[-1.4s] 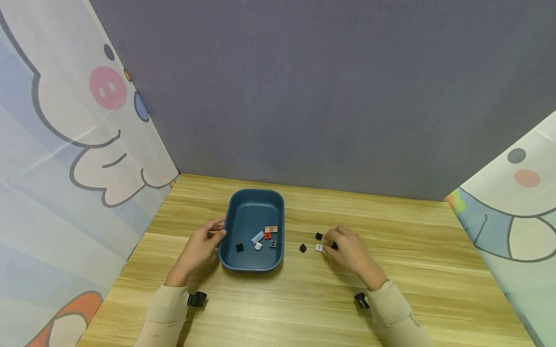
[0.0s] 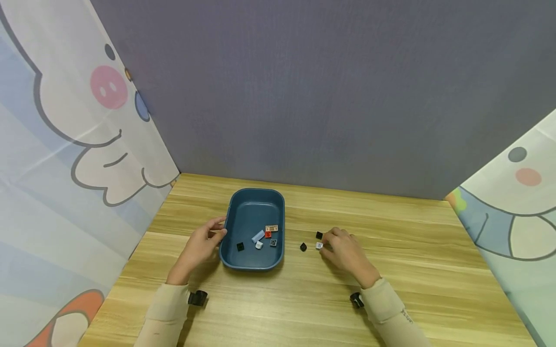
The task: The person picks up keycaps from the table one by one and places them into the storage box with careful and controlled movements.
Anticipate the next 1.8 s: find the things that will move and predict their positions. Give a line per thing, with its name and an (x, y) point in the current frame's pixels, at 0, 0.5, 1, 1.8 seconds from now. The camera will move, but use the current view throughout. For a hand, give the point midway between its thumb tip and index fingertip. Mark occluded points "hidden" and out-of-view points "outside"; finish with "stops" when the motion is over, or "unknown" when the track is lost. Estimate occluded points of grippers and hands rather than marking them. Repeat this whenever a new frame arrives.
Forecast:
white keycap: (319, 246) (316, 237) (298, 228) (272, 229)
right hand: (323, 253) (320, 244) (301, 235) (273, 235)

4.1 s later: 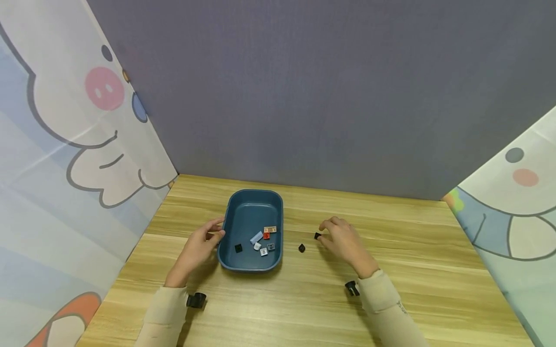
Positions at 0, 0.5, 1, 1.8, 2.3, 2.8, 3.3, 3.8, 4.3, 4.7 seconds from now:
black keycap: (317, 235) (317, 235) (318, 236) (315, 230) (302, 222) (283, 221) (264, 243) stops
right hand: (320, 239) (321, 241) (321, 242) (318, 236) (305, 228) (284, 226) (278, 226) (286, 226) (305, 232) (322, 236)

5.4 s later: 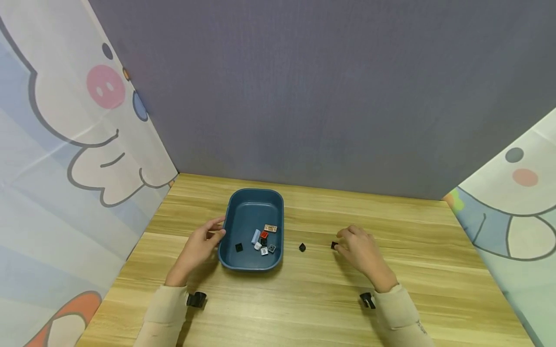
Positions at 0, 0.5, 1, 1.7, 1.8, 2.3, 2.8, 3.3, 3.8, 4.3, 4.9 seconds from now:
black keycap: (334, 245) (334, 245) (334, 245) (333, 243) (333, 241) (318, 229) (299, 223) (284, 223) (261, 242) stops
right hand: (338, 247) (340, 252) (340, 253) (338, 250) (337, 248) (321, 236) (300, 228) (283, 227) (277, 226) (286, 228) (300, 241)

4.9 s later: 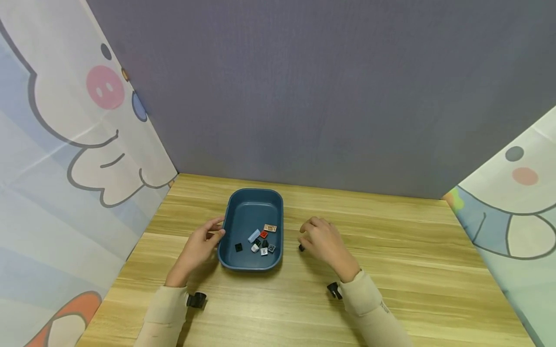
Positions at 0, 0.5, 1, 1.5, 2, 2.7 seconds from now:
black keycap: (301, 248) (301, 248) (302, 246) (303, 245) (302, 237) (296, 224)
right hand: (300, 241) (303, 251) (302, 252) (302, 252) (300, 243) (294, 230)

